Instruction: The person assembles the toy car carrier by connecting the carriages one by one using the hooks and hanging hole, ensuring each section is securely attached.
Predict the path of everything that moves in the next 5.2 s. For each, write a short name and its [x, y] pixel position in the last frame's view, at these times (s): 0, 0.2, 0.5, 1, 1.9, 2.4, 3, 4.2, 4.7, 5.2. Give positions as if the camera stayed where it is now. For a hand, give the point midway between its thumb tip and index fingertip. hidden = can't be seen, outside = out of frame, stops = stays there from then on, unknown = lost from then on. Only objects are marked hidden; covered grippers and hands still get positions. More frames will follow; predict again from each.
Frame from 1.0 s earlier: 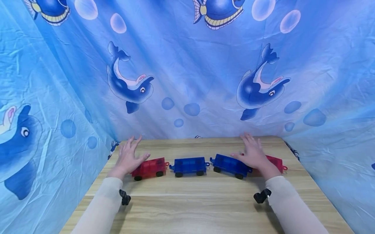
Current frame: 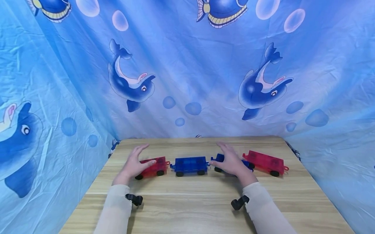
blue toy carriage: [191, 165] [191, 165] [191, 165] [191, 165] [189, 166] [188, 166] [187, 167] [187, 167] [185, 168] [183, 168]
left hand: [148, 153] [150, 155] [153, 159] [155, 166] [151, 166] [152, 165] [156, 167] [155, 168] [151, 170] [151, 170]
right hand: [210, 153] [206, 155] [200, 159] [196, 164] [194, 167] [193, 168] [191, 169] stops

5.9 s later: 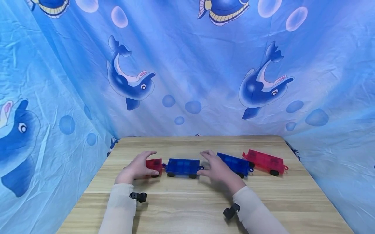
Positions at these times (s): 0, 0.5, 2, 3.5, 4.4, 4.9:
blue toy carriage: [233, 164] [233, 164] [229, 166] [222, 169] stops
left hand: [153, 163] [173, 156] [192, 169] [192, 165] stops
right hand: [195, 163] [210, 156] [219, 165] [211, 169] stops

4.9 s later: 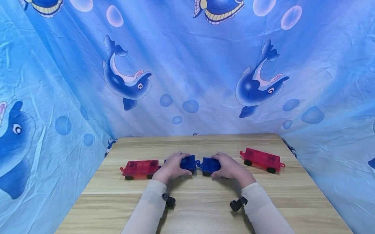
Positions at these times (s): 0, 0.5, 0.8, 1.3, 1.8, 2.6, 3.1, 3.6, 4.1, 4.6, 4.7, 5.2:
red toy carriage: [262, 159] [262, 159] [262, 159] [262, 159] [262, 159] [262, 159] [262, 160] [261, 160] [258, 163] [255, 165] stops
left hand: [188, 165] [187, 166] [187, 167] [184, 167] [183, 167] [198, 163] [215, 168] [218, 168] stops
right hand: [208, 167] [207, 167] [207, 167] [205, 167] [204, 167] [230, 152] [248, 152] [252, 158] [249, 162] [246, 165] stops

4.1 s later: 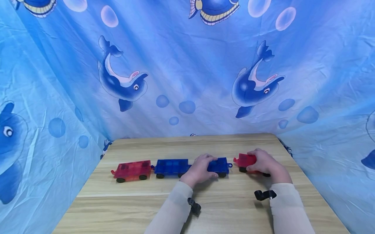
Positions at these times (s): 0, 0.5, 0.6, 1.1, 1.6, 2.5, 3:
right hand: [246, 162] [243, 165] [242, 166] stops

